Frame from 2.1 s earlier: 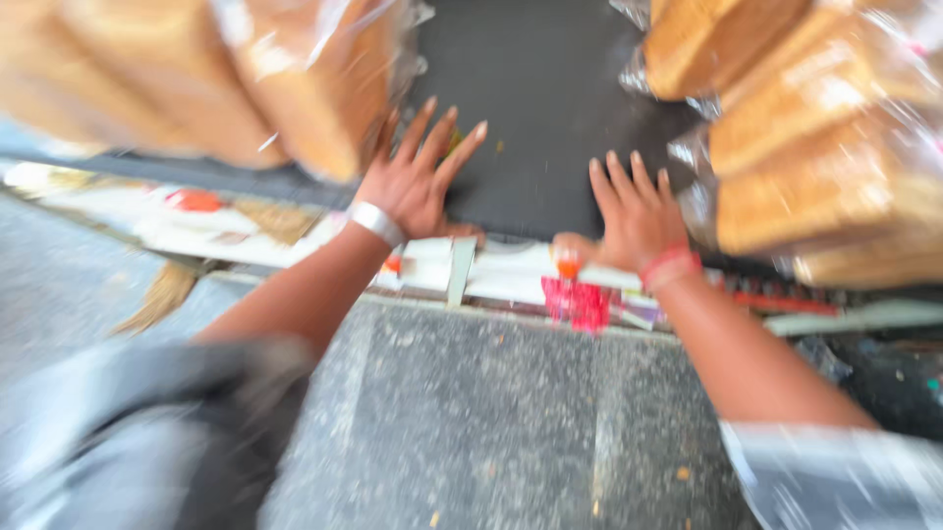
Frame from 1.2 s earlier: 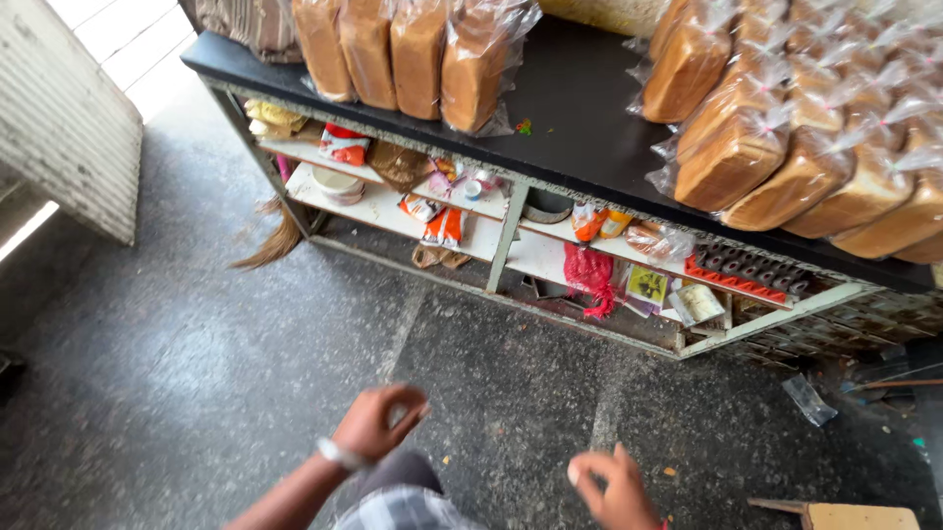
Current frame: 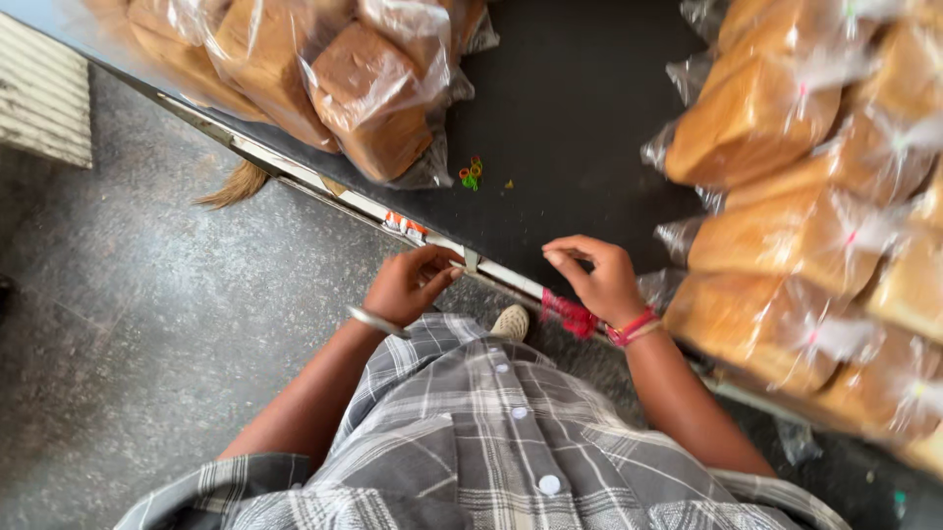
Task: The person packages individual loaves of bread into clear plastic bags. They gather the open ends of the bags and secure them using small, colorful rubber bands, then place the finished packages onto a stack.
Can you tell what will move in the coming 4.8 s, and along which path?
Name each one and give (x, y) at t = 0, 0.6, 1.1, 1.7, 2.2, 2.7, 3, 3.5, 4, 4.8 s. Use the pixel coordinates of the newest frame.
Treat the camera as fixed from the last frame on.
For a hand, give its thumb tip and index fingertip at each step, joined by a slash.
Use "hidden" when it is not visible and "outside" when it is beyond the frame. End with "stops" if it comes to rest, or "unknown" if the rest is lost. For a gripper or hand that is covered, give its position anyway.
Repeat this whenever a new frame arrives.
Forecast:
bread loaf in clear plastic bag: (374, 103) (374, 103) (374, 103) (374, 103) (374, 103) (374, 103) (374, 103) (396, 111) (430, 117) (551, 157)
yellow rubber band: hidden hidden hidden (511, 181) (527, 194) (470, 206) (456, 163) (527, 146) (633, 121) (723, 256)
left hand: (456, 274)/(456, 261) (452, 207)/(453, 197) (455, 210)/(462, 181) (459, 215)/(463, 194) (521, 203)/(523, 191) (447, 180)/(444, 179) (430, 199)/(421, 211) (366, 92)/(375, 44) (364, 47)/(354, 29) (508, 119)/(505, 48)
right hand: (552, 254)/(548, 250) (526, 208)/(523, 202) (491, 173)/(492, 168) (513, 179)/(508, 170) (533, 203)/(529, 193) (498, 245)/(491, 253) (453, 163)/(431, 125) (443, 137)/(436, 109) (618, 117)/(634, 39) (696, 255)/(730, 196)

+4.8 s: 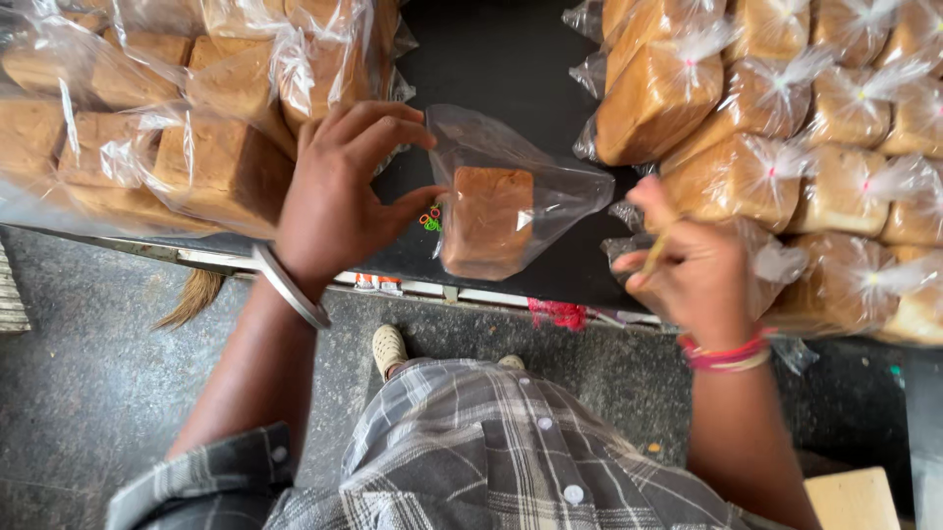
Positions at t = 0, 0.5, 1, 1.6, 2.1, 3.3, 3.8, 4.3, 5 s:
bread loaf in clear plastic bag: (488, 218) (508, 253) (548, 251) (577, 196) (558, 211) (550, 229) (530, 222) (544, 237) (536, 224)
yellow rubber band: (656, 250) (571, 249) (568, 252) (586, 198) hidden (539, 243) (516, 197) (531, 204) (551, 214)
left hand: (441, 196)/(421, 142) (530, 212)/(530, 204) (570, 210)/(558, 208) (572, 205)/(581, 179) (553, 213)/(562, 194) (515, 328)/(474, 295) (520, 223)/(535, 158) (545, 253)/(569, 181) (518, 235)/(536, 213)
right hand: (634, 256)/(645, 198) (546, 243)/(555, 196) (570, 242)/(577, 241) (580, 213)/(583, 221) (560, 234)/(570, 230) (575, 221)/(568, 219) (567, 233)/(565, 231) (537, 241)/(563, 227) (551, 226)/(536, 205)

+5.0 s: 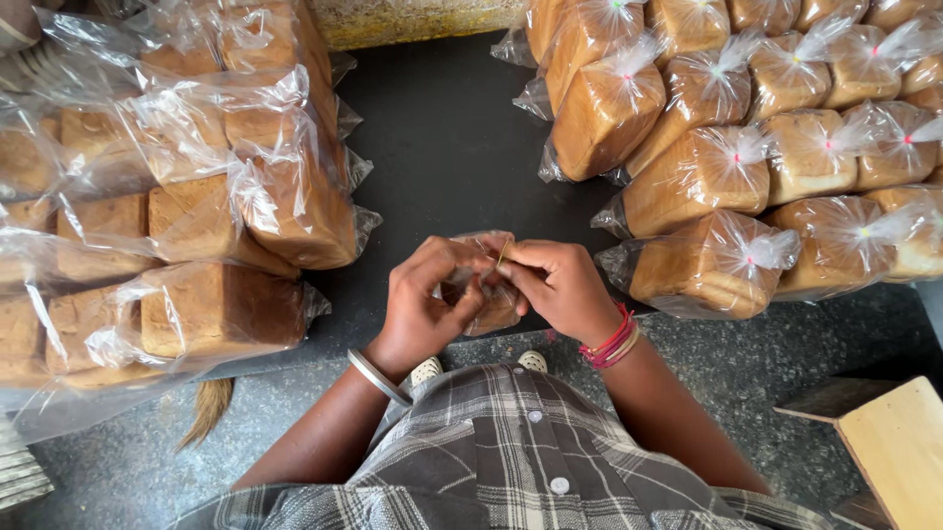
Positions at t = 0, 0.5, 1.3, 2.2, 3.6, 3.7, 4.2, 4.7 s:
bread loaf in clear plastic bag: (483, 284) (498, 292) (520, 281) (712, 223) (556, 208) stops
left hand: (475, 285)/(485, 262) (466, 312)/(500, 276) (490, 340)/(459, 232) (673, 264)/(625, 185) (288, 426)/(304, 418) (273, 427)/(288, 419) (287, 392)/(297, 385) (301, 384)/(313, 378)
right hand: (505, 264)/(485, 247) (491, 285)/(469, 232) (522, 289)/(513, 279) (690, 351)/(699, 346) (388, 313)/(363, 290) (395, 307)/(371, 284) (419, 310)/(411, 292) (410, 302)/(405, 295)

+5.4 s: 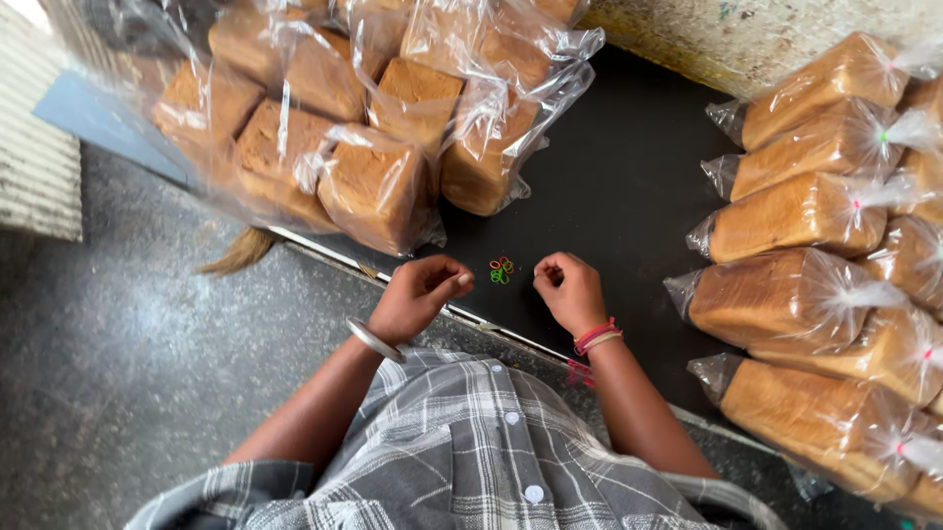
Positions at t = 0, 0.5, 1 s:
small rubber band: (536, 271) (525, 270) (505, 271)
left hand: (466, 277)/(469, 279) (519, 278)/(523, 278) (494, 281)/(505, 279)
right hand: (538, 273)/(539, 273) (533, 272)/(530, 273) (524, 269)/(512, 267)

